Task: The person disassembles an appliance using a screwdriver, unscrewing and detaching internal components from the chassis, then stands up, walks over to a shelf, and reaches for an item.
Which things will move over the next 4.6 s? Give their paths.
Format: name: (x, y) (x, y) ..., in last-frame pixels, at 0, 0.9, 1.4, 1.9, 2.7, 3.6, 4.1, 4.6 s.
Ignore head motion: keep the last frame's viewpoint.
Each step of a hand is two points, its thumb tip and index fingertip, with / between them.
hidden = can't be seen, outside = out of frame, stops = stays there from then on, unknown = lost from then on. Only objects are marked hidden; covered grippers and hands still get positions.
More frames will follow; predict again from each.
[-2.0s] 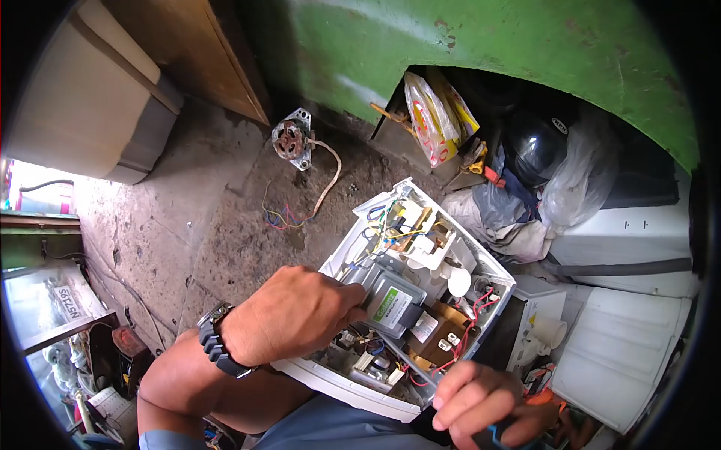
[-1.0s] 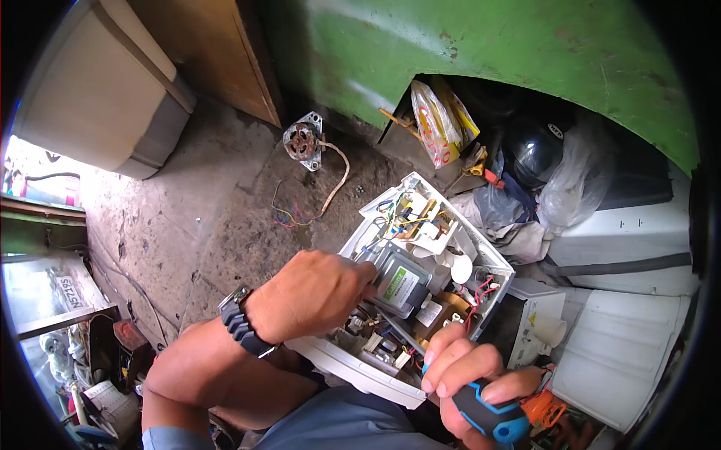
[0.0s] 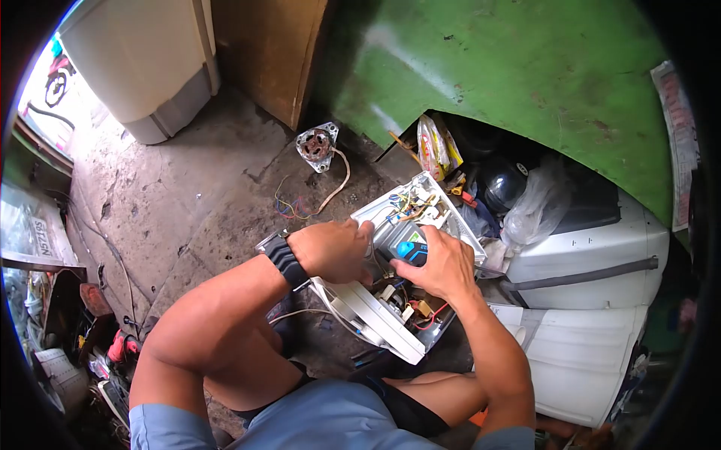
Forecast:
blue and black screwdriver: (410, 254) (405, 253) (407, 259) (407, 255) (409, 249) (444, 269) (438, 275) (440, 280)
grey metal magnetron with air duct: (403, 243) (403, 243) (403, 243) (403, 243) (403, 243) (430, 255) (422, 260) (425, 262)
left hand: (369, 275)/(366, 227) (364, 294)/(354, 252) (359, 296)/(362, 248) (370, 305)/(365, 255) (365, 312)/(385, 241) (372, 305)/(380, 253) (392, 230)/(392, 218) (400, 232)/(393, 227)
right hand: (402, 263)/(424, 231) (399, 262)/(425, 235) (402, 270)/(430, 247) (404, 270)/(428, 246) (410, 267)/(431, 238) (424, 280)/(457, 244) (418, 283)/(451, 248) (420, 286)/(456, 250)

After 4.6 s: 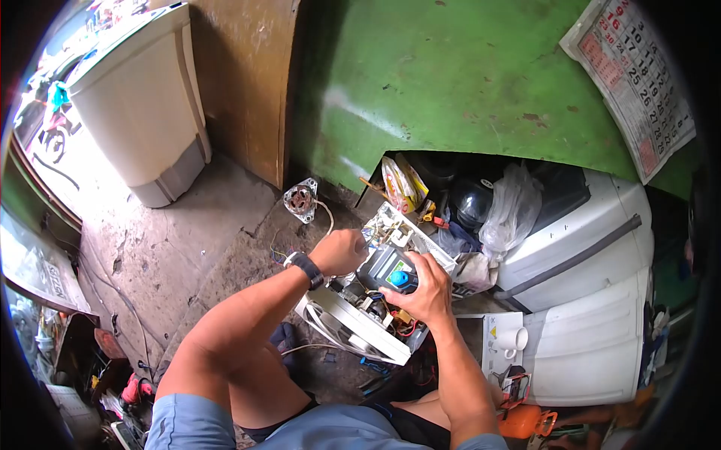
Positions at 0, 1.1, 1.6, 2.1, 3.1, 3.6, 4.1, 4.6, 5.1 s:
blue and black screwdriver: (401, 280) (412, 288) (415, 280) (415, 277) (406, 290) (494, 277) (461, 324) (460, 337) (473, 305)
grey metal magnetron with air duct: (388, 269) (394, 267) (393, 259) (392, 258) (394, 265) (448, 250) (461, 269) (458, 299) (434, 311)
left hand: (367, 252)/(362, 249) (365, 240)/(364, 247) (357, 275)/(360, 245) (364, 292)/(369, 287) (367, 291)/(360, 284) (380, 283)/(377, 255) (445, 307)/(436, 250) (439, 324)/(431, 275) (421, 332)/(415, 297)
right hand: (386, 288)/(409, 253) (396, 291)/(425, 260) (395, 285)/(430, 257) (394, 283)/(427, 259) (391, 293)/(416, 266) (475, 264)/(481, 262) (491, 279)/(473, 281) (480, 301)/(465, 299) (455, 316)/(453, 302)

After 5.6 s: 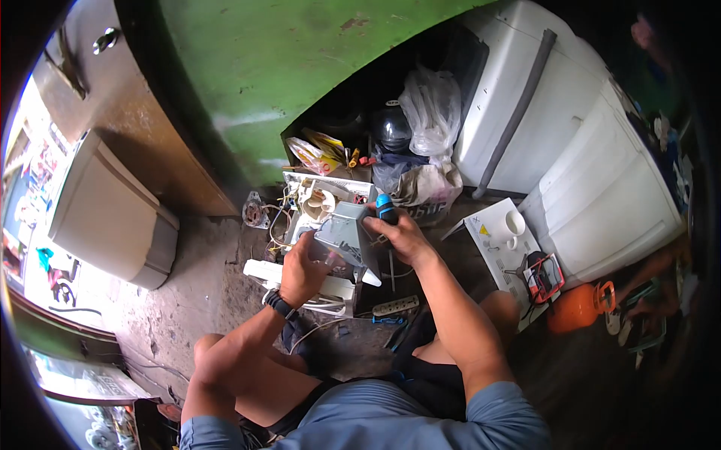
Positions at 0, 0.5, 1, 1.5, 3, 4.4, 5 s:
blue and black screwdriver: (386, 216) (391, 213) (430, 286) (362, 296) (371, 299) (360, 313) (515, 250)
grey metal magnetron with air duct: (345, 235) (349, 236) (350, 233) (351, 237) (360, 241) (356, 234) (355, 238)
left hand: (336, 256)/(319, 235) (332, 259)/(321, 239) (338, 258)/(319, 252) (339, 263)/(327, 253) (344, 264)/(334, 250) (338, 258)/(329, 248) (330, 256)/(325, 234)
right hand: (368, 221)/(364, 210) (376, 216)/(368, 211) (406, 288)/(414, 278) (357, 306)/(377, 252) (364, 297)/(379, 262) (365, 312)/(370, 272) (509, 258)/(515, 253)

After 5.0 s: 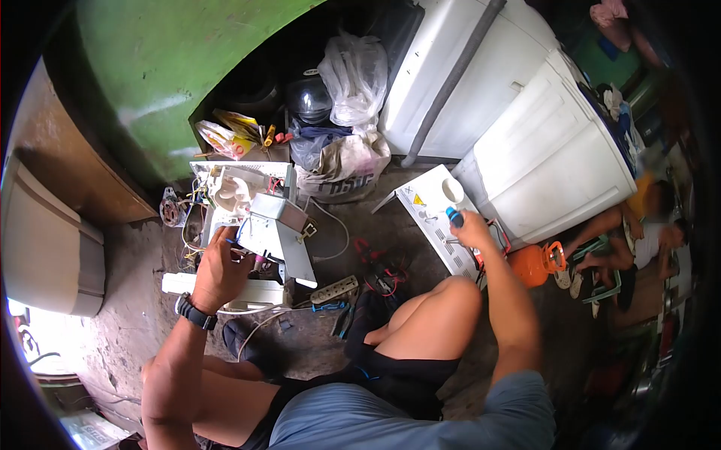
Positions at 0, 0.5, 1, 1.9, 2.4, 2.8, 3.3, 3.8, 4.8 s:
grey metal magnetron with air duct: (274, 229) (274, 233) (274, 231) (275, 235) (275, 235) (280, 227) (268, 234) (69, 290) hidden
left hand: (249, 256)/(239, 230) (248, 262)/(235, 237) (248, 267)/(235, 231) (256, 362)/(247, 340) (305, 353)/(304, 334) (349, 376)/(345, 376) (331, 358)/(336, 358) outside unknown
right hand: (451, 229)/(458, 223) (440, 235)/(447, 228) (457, 236)/(470, 220) (373, 315)/(372, 309) (382, 193)/(386, 180) (263, 202)/(271, 197) (256, 202)/(268, 206) (47, 261)/(86, 246) unknown

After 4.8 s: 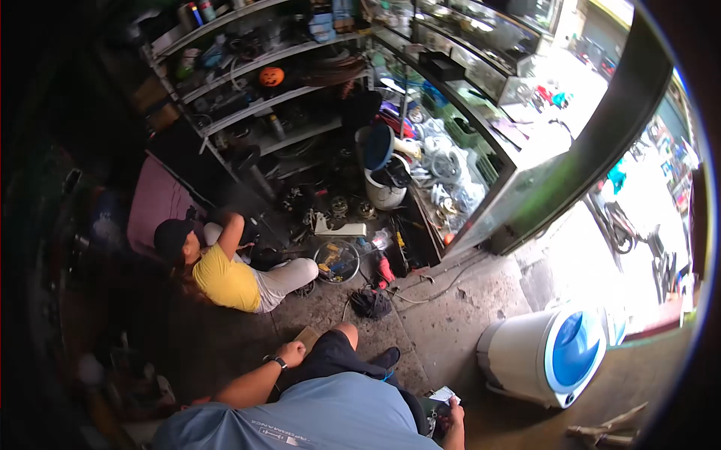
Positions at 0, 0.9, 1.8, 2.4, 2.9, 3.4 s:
grey metal magnetron with air duct: (440, 406) (366, 286) (413, 257) (379, 251) hidden hidden
left hand: (304, 350)/(302, 351) (267, 277)/(267, 281) (254, 212)/(254, 210) (292, 204)/(294, 204) (273, 143)/(275, 141) (242, 116)/(241, 113)
right hand: (454, 394)/(447, 402) (383, 283)/(376, 286) (431, 251)/(421, 259) (394, 249)/(385, 258) (340, 221)/(342, 225) (338, 192)/(340, 193)

